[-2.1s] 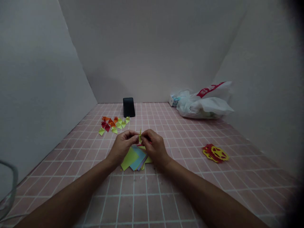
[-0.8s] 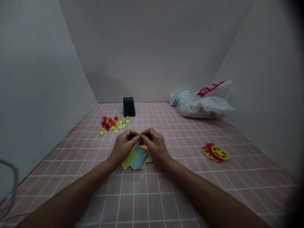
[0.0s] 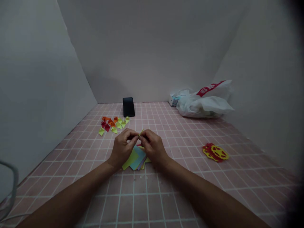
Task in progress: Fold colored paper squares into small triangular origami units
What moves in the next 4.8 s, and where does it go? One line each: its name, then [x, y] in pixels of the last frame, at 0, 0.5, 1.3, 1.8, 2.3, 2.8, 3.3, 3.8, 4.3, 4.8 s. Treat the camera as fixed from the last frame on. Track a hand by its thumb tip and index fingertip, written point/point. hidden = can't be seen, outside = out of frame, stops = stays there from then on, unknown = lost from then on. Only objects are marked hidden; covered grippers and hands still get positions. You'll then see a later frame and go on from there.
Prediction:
left hand: [137, 137]/[140, 136] [139, 136]/[139, 137] [142, 138]/[141, 135] [140, 138]/[140, 139] [142, 137]/[141, 139] [143, 138]/[141, 143] [141, 136]/[139, 140] stops
right hand: [141, 137]/[140, 140] [142, 135]/[142, 136] [143, 132]/[145, 135] [141, 134]/[143, 136] [142, 134]/[145, 137] [141, 135]/[144, 137] [143, 131]/[143, 135] [142, 133]/[142, 134] [142, 133]/[142, 135] [141, 135]/[143, 137]

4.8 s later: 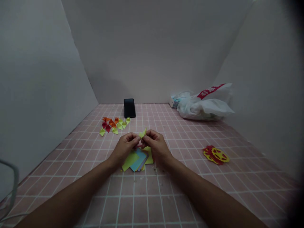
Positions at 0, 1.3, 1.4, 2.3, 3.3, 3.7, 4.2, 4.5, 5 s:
left hand: [142, 138]/[140, 142] [142, 140]/[141, 137] [142, 139]/[140, 137] [140, 137]/[137, 135] [140, 137]/[138, 137] [141, 138]/[139, 138] [139, 137]/[138, 139] [137, 136]/[137, 137] [139, 138]/[140, 139]

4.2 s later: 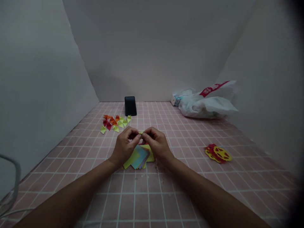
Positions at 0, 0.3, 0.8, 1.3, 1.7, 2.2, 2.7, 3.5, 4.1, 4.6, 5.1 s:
small yellow folded paper: [141, 133] [141, 133] [142, 134] [141, 135] [141, 136] [142, 132] [142, 133] [143, 137] [144, 139] [141, 133] [141, 136]

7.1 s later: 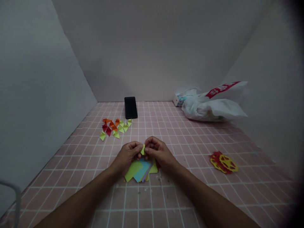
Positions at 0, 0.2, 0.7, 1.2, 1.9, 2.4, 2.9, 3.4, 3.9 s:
right hand: [144, 150]/[146, 146] [143, 150]/[146, 146] [144, 150]/[146, 146] [145, 146]/[148, 148] [145, 147]/[146, 147] [146, 144]/[147, 148] [142, 152]/[146, 158] [142, 151]/[146, 158] [144, 149]/[147, 158]

